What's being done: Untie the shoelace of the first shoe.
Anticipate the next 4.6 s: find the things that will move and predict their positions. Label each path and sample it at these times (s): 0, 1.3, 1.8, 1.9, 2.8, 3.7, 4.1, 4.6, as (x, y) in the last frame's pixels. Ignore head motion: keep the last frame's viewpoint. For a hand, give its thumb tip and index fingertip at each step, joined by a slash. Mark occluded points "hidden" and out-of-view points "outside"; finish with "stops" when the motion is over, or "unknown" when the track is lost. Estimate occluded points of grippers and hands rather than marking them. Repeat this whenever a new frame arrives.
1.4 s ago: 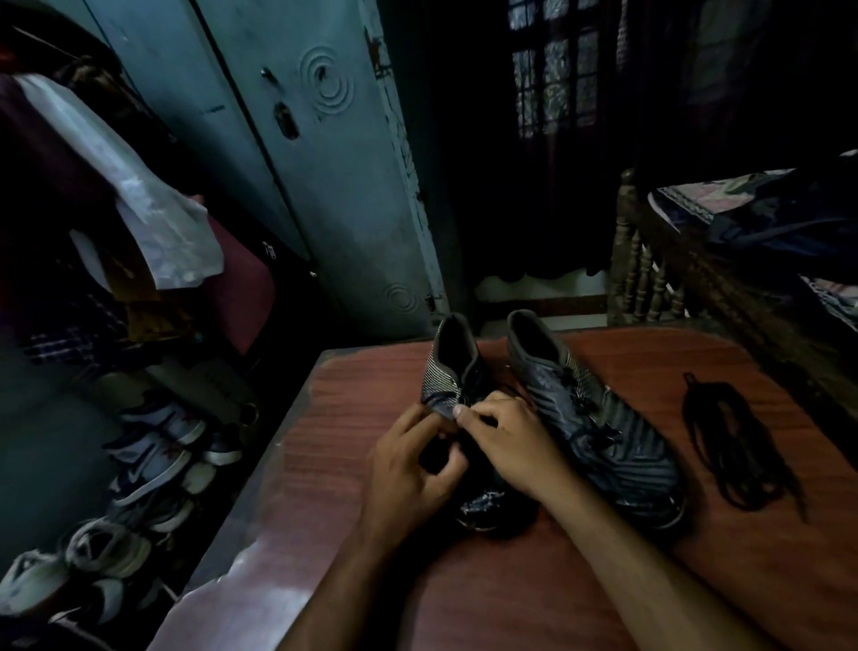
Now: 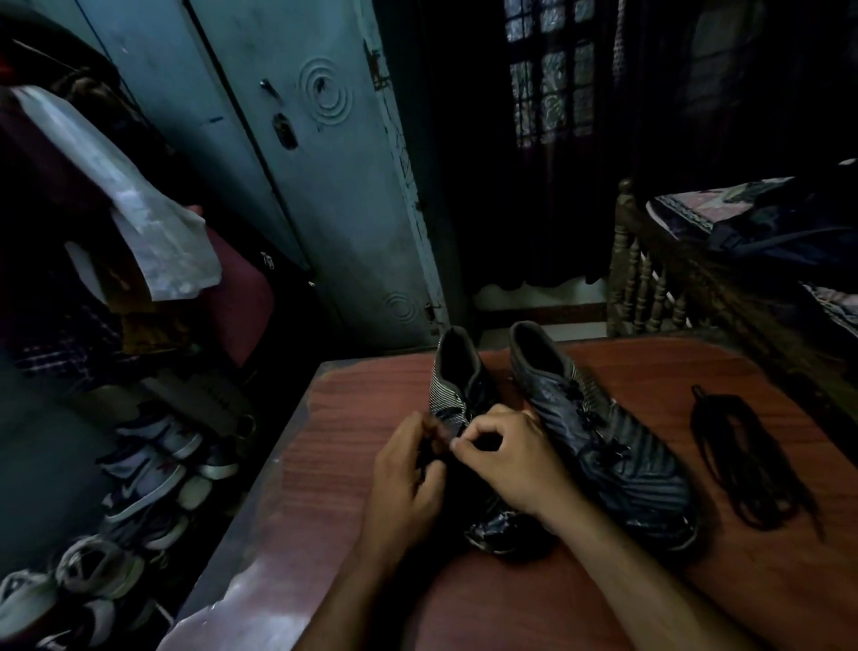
black and grey football shoe: (476, 436) (469, 441) (469, 442) (467, 441) (465, 448) (452, 444) (461, 447) (469, 442)
black shoelace: (452, 440) (443, 447) (439, 453) (439, 450) (418, 443) (398, 451) (489, 371) (463, 426)
left hand: (433, 464)/(448, 446) (428, 435)/(434, 461) (451, 457)/(461, 426) (439, 447)/(452, 433) (385, 416)/(395, 413) (364, 404)/(384, 398) (445, 327)/(467, 321) (446, 441)/(451, 415)
right hand: (450, 442)/(459, 455) (442, 453)/(447, 452) (440, 460)/(440, 454) (442, 456)/(442, 450) (476, 428)/(482, 404) (454, 445)/(445, 423) (528, 369)/(528, 360) (485, 408)/(482, 398)

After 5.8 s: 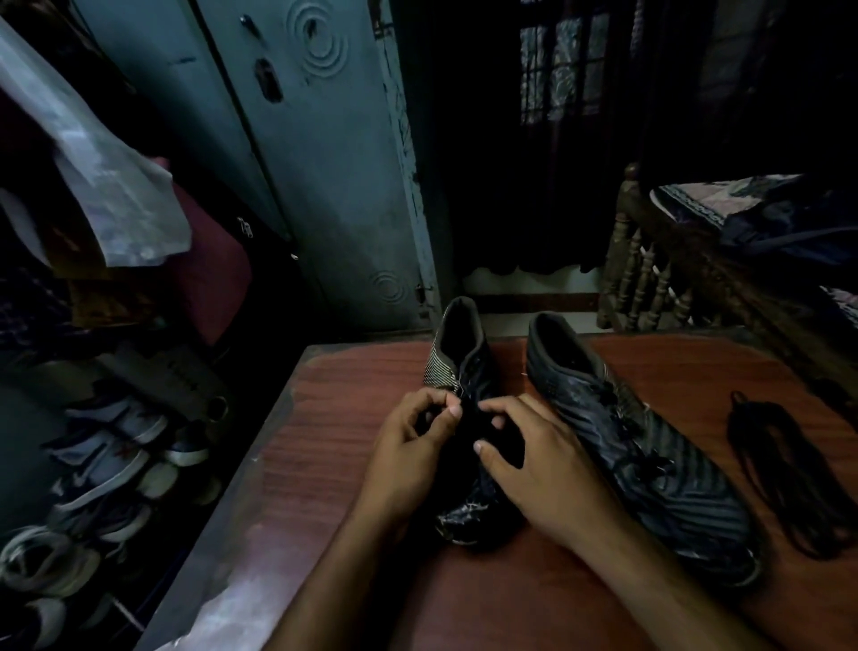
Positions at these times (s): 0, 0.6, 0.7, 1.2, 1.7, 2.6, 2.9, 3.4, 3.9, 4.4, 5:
black and grey football shoe: (466, 423) (472, 425) (476, 427) (491, 437) (486, 435) (458, 422) (454, 421) (461, 417) (469, 414) (473, 420) (486, 435)
black shoelace: (464, 413) (465, 413) (465, 414) (471, 424) (476, 426) (464, 428) (462, 433) (467, 428) (456, 421) (479, 429) (481, 423)
left hand: (457, 408)/(460, 411) (465, 414)/(461, 415) (468, 420)/(464, 421) (465, 423)/(473, 438) (467, 426)/(470, 436) (467, 407)/(466, 439) (460, 414)/(461, 434) (466, 434)/(462, 447) (462, 405)/(452, 443) (481, 432)/(475, 443) (457, 422)/(453, 402)
right hand: (476, 440)/(477, 408) (475, 439)/(463, 397) (474, 437)/(462, 393) (475, 447)/(479, 438) (482, 450)/(490, 442) (468, 462)/(468, 459) (471, 463)/(466, 455) (472, 443)/(461, 410) (478, 435)/(460, 421) (479, 417)/(481, 436) (504, 405)/(500, 443)

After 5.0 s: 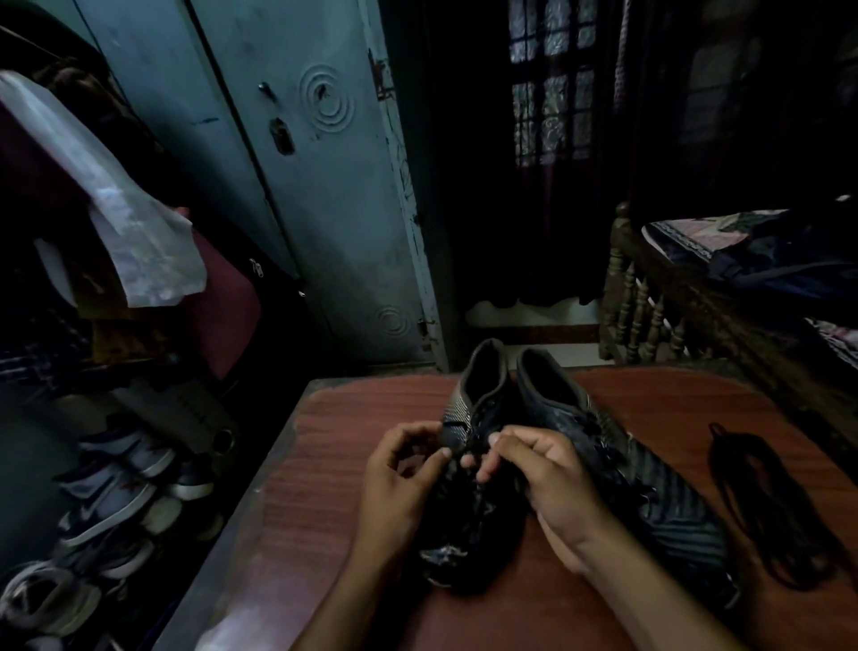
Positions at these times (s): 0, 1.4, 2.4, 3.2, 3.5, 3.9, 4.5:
black and grey football shoe: (472, 464) (466, 458) (471, 459) (461, 441) stops
black shoelace: (469, 454) (419, 495) (407, 452) (459, 464) stops
left hand: (448, 453)/(445, 433) (428, 444)/(430, 434) (381, 455)/(406, 451) (458, 465)/(458, 454) (455, 485)/(447, 491) (432, 462)/(437, 461) (435, 455)/(447, 455)
right hand: (489, 436)/(485, 473) (454, 467)/(444, 471) (461, 485)/(469, 477) (471, 460)/(468, 465) (465, 478)/(459, 465) (457, 490)/(464, 481) (462, 486)/(474, 479)

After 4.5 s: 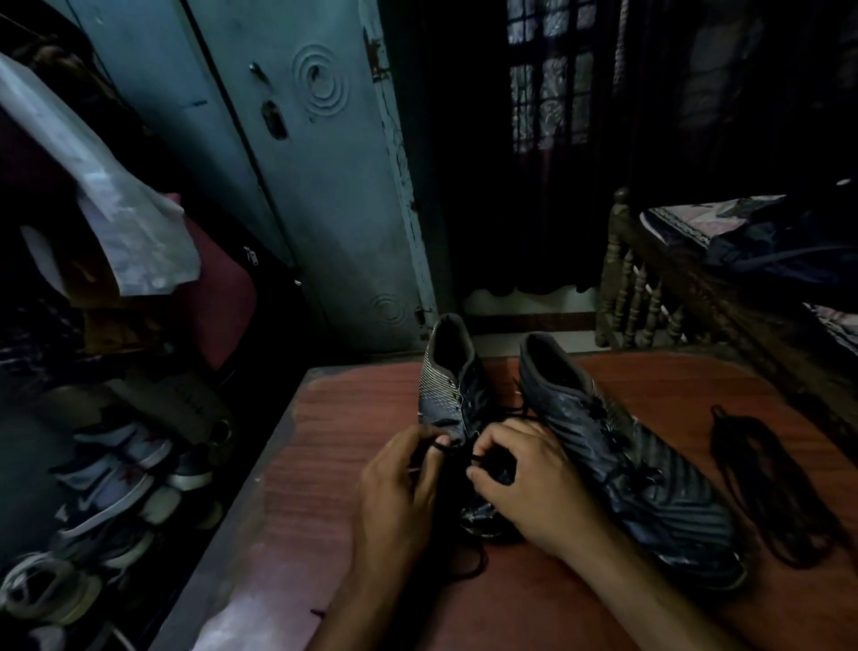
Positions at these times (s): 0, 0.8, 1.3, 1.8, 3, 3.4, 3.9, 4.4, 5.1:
black shoelace: (459, 452) (475, 455) (466, 456) (460, 448) (473, 471) (463, 463) (472, 475) (482, 459) (451, 451)
left hand: (437, 441)/(449, 441) (472, 458)/(448, 461) (469, 466)/(464, 446) (438, 450)/(450, 456) (461, 459)/(470, 444) (461, 459)/(470, 460) (455, 464)/(460, 425) (456, 452)/(462, 438) (434, 443)/(430, 443)
right hand: (465, 471)/(477, 465) (480, 438)/(476, 469) (460, 463)/(469, 485) (463, 434)/(470, 469) (470, 476)/(480, 496) (464, 430)/(468, 483) (466, 472)/(474, 492) (495, 458)/(516, 482) (445, 471)/(464, 475)

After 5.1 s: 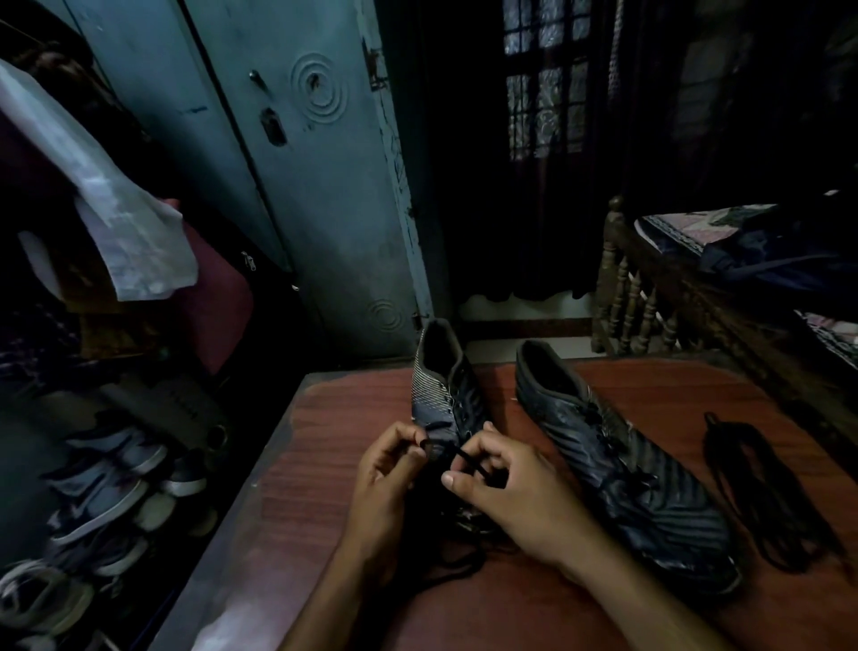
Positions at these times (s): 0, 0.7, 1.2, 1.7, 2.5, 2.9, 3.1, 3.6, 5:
black shoelace: (448, 456) (438, 455) (544, 478) (467, 466) (464, 467) (455, 460) (455, 459) (455, 469) (463, 457)
left hand: (432, 449)/(428, 449) (420, 449)/(425, 453) (464, 474)/(458, 463) (464, 490)/(452, 468) (458, 472)/(451, 464) (445, 459)/(437, 466) (449, 463)/(442, 461) (453, 483)/(452, 480) (445, 461)/(453, 472)
right hand: (442, 476)/(461, 480) (464, 442)/(472, 460) (593, 360)/(575, 381) (452, 517)/(471, 450) (490, 441)/(488, 396) (470, 461)/(460, 456) (465, 467)/(456, 445) (463, 476)/(450, 455) (471, 463)/(463, 448)

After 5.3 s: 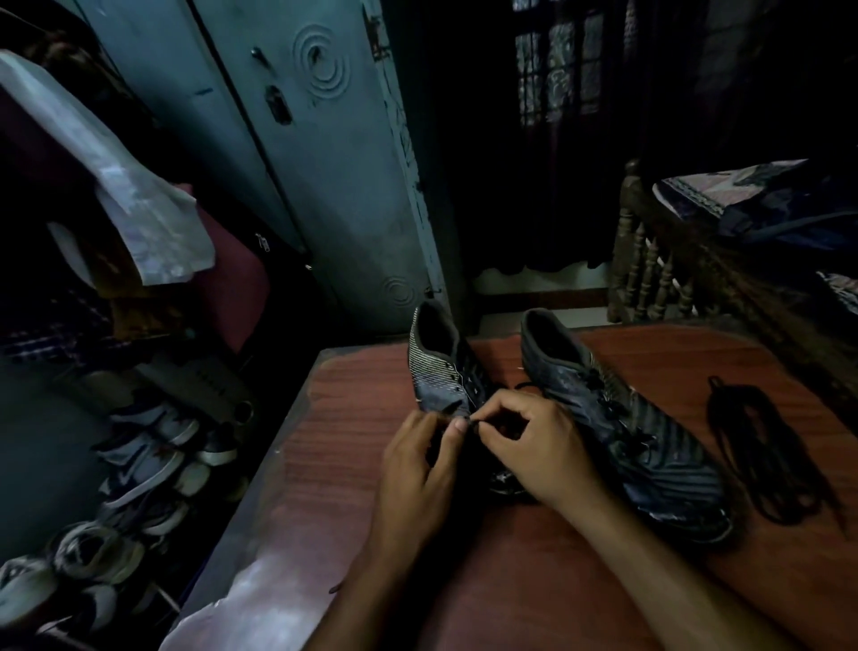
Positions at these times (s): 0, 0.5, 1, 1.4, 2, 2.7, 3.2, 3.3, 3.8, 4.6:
black and grey football shoe: (461, 403) (453, 405) (455, 410) (454, 409) (451, 411) (444, 413) (445, 417) (447, 419) (447, 418) (438, 415)
black shoelace: (471, 423) (465, 430) (470, 448) (458, 452) (460, 451) (457, 464) (460, 445) (474, 455) (487, 502) (458, 482)
left hand: (459, 418)/(465, 443) (459, 420)/(468, 443) (469, 464)/(471, 478) (457, 440)/(476, 470) (461, 472)/(456, 489) (455, 456)/(460, 445) (451, 456)/(445, 439) (428, 449)/(434, 438) (433, 442)/(431, 450) (449, 481)/(444, 484)
right hand: (477, 424)/(476, 423) (464, 473)/(459, 467) (471, 427)/(462, 424) (459, 481)/(459, 480) (461, 449)/(453, 438) (461, 500)/(462, 499) (457, 440)/(462, 442) (469, 428)/(468, 424) (499, 412)/(476, 405) (450, 474)/(438, 445)

